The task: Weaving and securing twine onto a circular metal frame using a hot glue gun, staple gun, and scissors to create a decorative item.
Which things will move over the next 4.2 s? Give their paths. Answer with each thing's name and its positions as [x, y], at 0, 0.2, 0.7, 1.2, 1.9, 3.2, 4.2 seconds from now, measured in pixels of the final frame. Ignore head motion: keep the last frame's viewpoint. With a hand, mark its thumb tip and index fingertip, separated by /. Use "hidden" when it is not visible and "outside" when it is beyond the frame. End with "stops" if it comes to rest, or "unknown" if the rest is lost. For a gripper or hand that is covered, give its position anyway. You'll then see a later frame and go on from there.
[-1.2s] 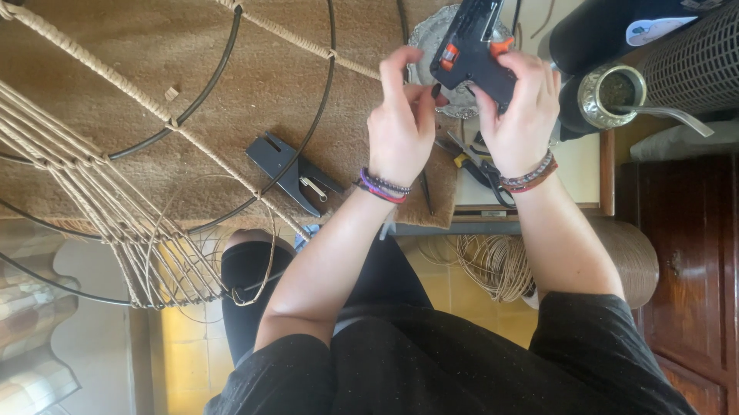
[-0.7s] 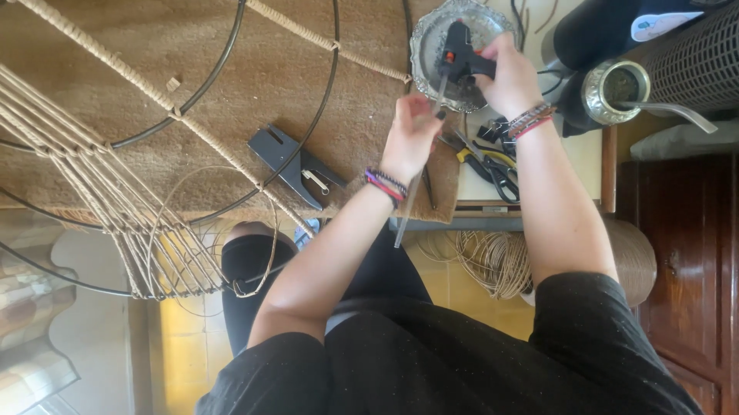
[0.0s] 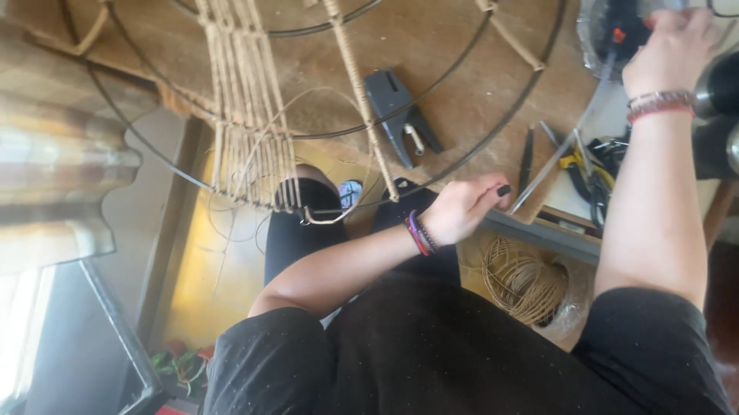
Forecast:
dark grey stapler: [400, 115] [400, 115] [403, 118] [534, 128] [549, 156] [635, 127] [653, 164]
loose strand of twine: hidden hidden hidden [460, 255] [485, 255] [526, 263] [516, 283]
left hand: [499, 190]/[503, 205] [442, 195]/[435, 221] [383, 238]/[383, 226] [399, 176]/[397, 156] [409, 215]/[428, 200] [459, 238]/[476, 236] [508, 267]/[520, 267]
right hand: [643, 52]/[644, 21] [491, 114]/[494, 91] [412, 162]/[432, 114] [513, 163]/[544, 143] [526, 199]/[577, 172] [609, 154]/[650, 130] [553, 278]/[545, 272]

